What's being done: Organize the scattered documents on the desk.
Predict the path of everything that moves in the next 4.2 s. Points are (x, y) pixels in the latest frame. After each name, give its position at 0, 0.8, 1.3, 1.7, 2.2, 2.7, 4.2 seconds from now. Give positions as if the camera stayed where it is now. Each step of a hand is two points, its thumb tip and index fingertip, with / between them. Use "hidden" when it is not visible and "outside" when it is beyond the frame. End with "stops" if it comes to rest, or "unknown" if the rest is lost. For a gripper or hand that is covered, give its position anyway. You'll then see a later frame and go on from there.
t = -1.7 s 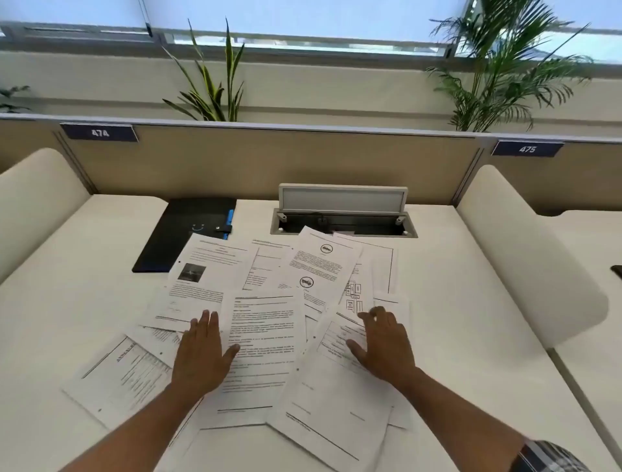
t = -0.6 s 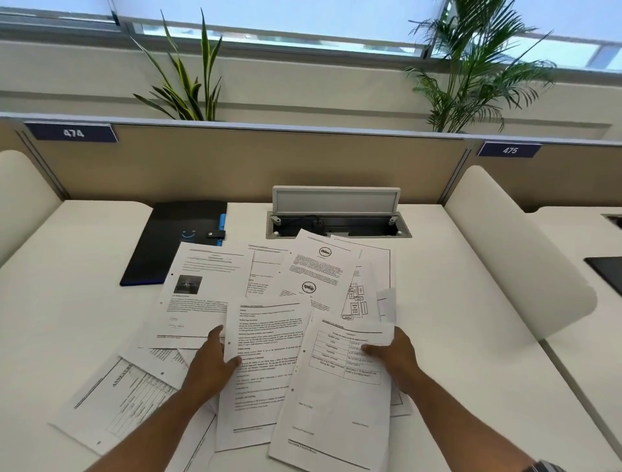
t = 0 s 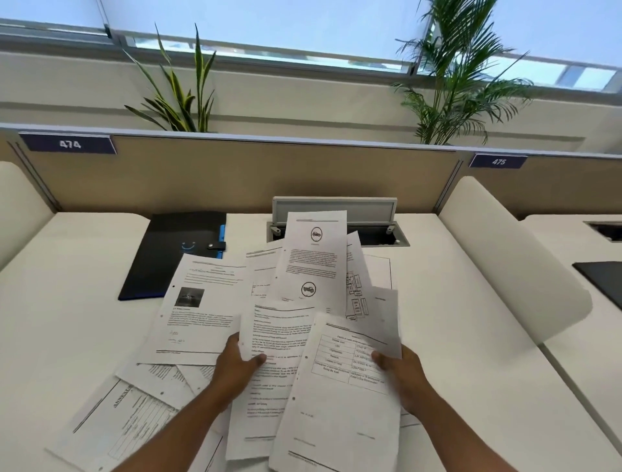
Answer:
stack of printed documents: (306, 365) (275, 375) (283, 370) (289, 378) (296, 367) (231, 326) (276, 311)
printed sheets with a table form: (340, 394) (391, 365) (412, 331) (357, 375) (313, 394) (348, 350) hidden
printed sheets with round vehicle icons: (313, 261) (298, 296) hidden hidden hidden hidden hidden
left hand: (267, 355)/(247, 336) (247, 343)/(244, 341) (255, 339)/(254, 338) (268, 350)/(272, 344) (249, 361)/(246, 350) (187, 337)/(197, 323) (230, 297)/(230, 295)
right hand: (370, 360)/(372, 349) (418, 320)/(418, 324) (451, 303)/(450, 308) (392, 331)/(391, 328) (344, 343)/(343, 343) (376, 310)/(378, 312) (322, 266)/(302, 274)

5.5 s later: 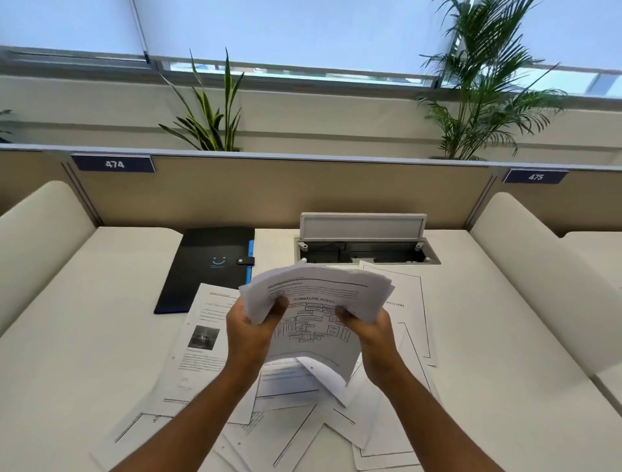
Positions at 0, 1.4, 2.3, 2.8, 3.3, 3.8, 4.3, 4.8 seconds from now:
stack of printed documents: (315, 316) (309, 320) (287, 321) (284, 333) (278, 337) (283, 337) (283, 332) (273, 327)
left hand: (284, 300)/(269, 288) (287, 315)/(277, 299) (225, 323)/(225, 313) (225, 333)/(218, 318) (225, 338)/(218, 327) (232, 342)/(227, 332) (226, 337)/(220, 323) (227, 325)/(220, 317)
right hand: (337, 310)/(341, 292) (322, 317)/(332, 300) (369, 313)/(366, 305) (323, 341)/(330, 328) (326, 346)/(330, 337) (339, 340)/(341, 309) (325, 339)/(333, 329) (338, 330)/(372, 323)

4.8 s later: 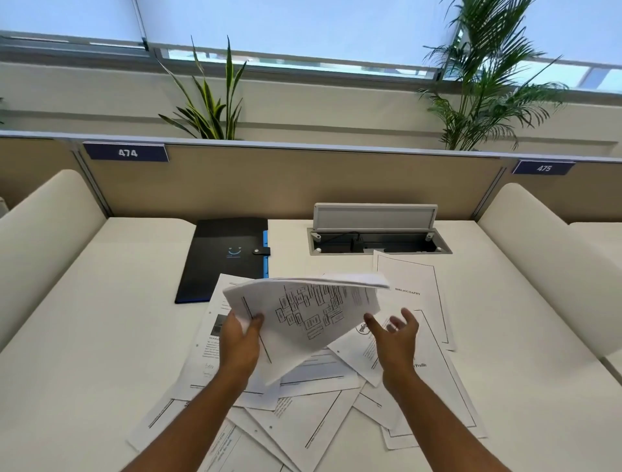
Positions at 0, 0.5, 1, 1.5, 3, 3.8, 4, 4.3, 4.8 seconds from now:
stack of printed documents: (303, 313) (336, 291) (311, 321) (277, 338) (278, 358) (280, 358) (287, 367) (277, 380) (272, 379)
printed sheets with round vehicle icons: (362, 346) (362, 346) (362, 346) (362, 346) (402, 299) (446, 316) (426, 340) (455, 360) (490, 344)
left hand: (259, 312)/(251, 304) (278, 307)/(241, 285) (273, 331)/(275, 319) (235, 338)/(236, 325) (238, 358)/(235, 350) (241, 362)/(242, 352) (253, 365)/(252, 355) (250, 384)/(250, 376) (236, 387)/(236, 377)
right hand: (366, 316)/(397, 309) (356, 301)/(363, 290) (333, 323)/(335, 313) (372, 323)/(388, 321) (430, 319)/(428, 315) (449, 343)/(451, 338) (423, 355)/(423, 345) (441, 342)/(430, 344) (462, 337)/(454, 340)

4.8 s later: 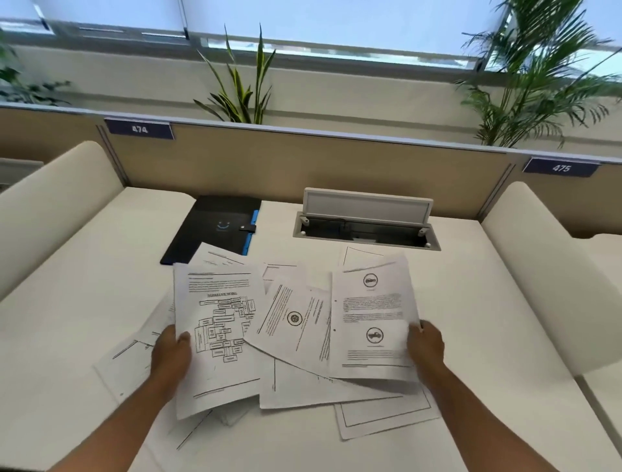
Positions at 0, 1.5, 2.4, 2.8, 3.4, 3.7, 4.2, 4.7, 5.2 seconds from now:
stack of printed documents: (220, 336) (222, 305) (232, 309) (236, 310) (233, 311) (235, 312) (233, 304) (264, 278) (299, 310)
printed sheets with round vehicle icons: (371, 316) (166, 235) (261, 261) (269, 283) (238, 270) (245, 268) (267, 263) (185, 179) (246, 172)
left hand: (183, 336)/(188, 329) (189, 290)/(194, 286) (196, 296)/(197, 290) (201, 298)/(201, 295) (198, 298)/(199, 292) (199, 299)/(201, 295) (197, 291)/(199, 282) (225, 260)/(232, 261) (266, 287)/(272, 290)
right hand: (414, 328)/(407, 331) (323, 329)/(329, 329) (348, 345)/(355, 341) (341, 364)/(349, 365) (328, 361)/(339, 351) (338, 350)/(354, 352) (353, 336)/(359, 336) (351, 286)/(358, 278) (342, 282)/(337, 284)

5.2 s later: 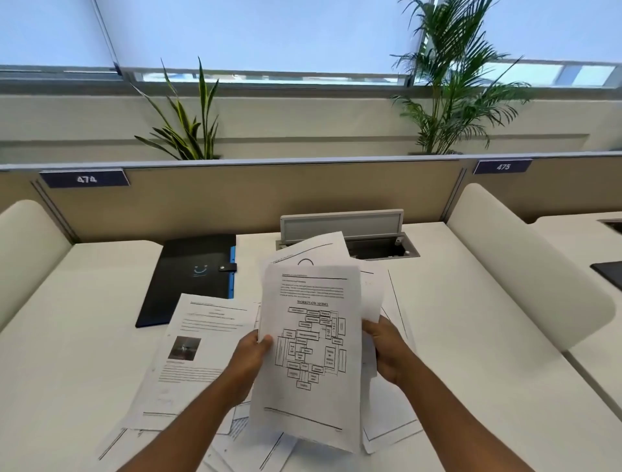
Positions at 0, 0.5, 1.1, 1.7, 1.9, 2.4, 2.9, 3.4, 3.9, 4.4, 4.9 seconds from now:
stack of printed documents: (311, 350) (302, 323) (289, 344) (286, 341) (289, 340) (301, 297) (280, 312) (275, 330) (267, 340) (271, 339) (278, 343)
printed sheets with round vehicle icons: (316, 251) (294, 226) hidden hidden hidden hidden hidden hidden hidden hidden hidden
left hand: (270, 333)/(277, 335) (266, 319)/(248, 305) (273, 332)/(257, 307) (268, 327)/(255, 311) (269, 332)/(263, 321) (253, 330)/(252, 325) (221, 323)/(213, 311) (221, 341)/(217, 334) (213, 352)/(191, 321) (213, 347)/(194, 312) (226, 358)/(210, 345)
right hand: (351, 313)/(344, 314) (327, 322)/(336, 307) (308, 337)/(310, 309) (306, 326)/(310, 312) (308, 324)/(314, 315) (320, 311)/(324, 297) (331, 313)/(335, 302) (314, 337)/(317, 328) (329, 332)/(323, 301) (326, 329)/(343, 294) (321, 346)/(324, 339)

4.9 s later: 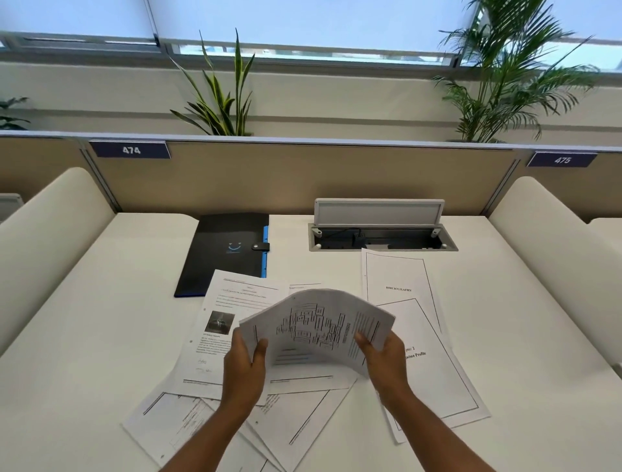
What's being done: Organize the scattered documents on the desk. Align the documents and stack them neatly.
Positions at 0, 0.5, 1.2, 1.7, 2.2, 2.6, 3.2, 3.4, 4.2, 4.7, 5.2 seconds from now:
stack of printed documents: (315, 326) (311, 308) (324, 293) (305, 327) (289, 330) (304, 371) (327, 378) (331, 376) (340, 381) (343, 384) (302, 370)
bordered chapter title page: (423, 362) (423, 362) (423, 362) (423, 362) (423, 362) (423, 362) (439, 364) (446, 362) (411, 378) (368, 383) (319, 367)
bordered bibliography title page: (398, 284) (398, 284) (398, 284) (398, 284) (398, 284) (398, 284) (398, 284) (406, 282) (359, 281) (345, 293) (384, 278)
left hand: (264, 336)/(249, 322) (262, 329)/(255, 316) (277, 282)/(255, 253) (257, 310)/(261, 305) (245, 321)/(250, 317) (259, 362)/(259, 348) (283, 380)/(279, 361) (289, 379)/(283, 358) (301, 369)/(297, 363) (305, 380)/(302, 363) (260, 378)/(258, 366)
right hand: (357, 334)/(361, 327) (350, 326)/(364, 326) (345, 303)/(347, 291) (334, 316)/(335, 305) (352, 320)/(358, 315) (403, 345)/(411, 335) (416, 345)/(449, 331) (419, 335)/(428, 331) (385, 352)/(389, 351) (390, 349)/(389, 358) (415, 328)/(409, 323)

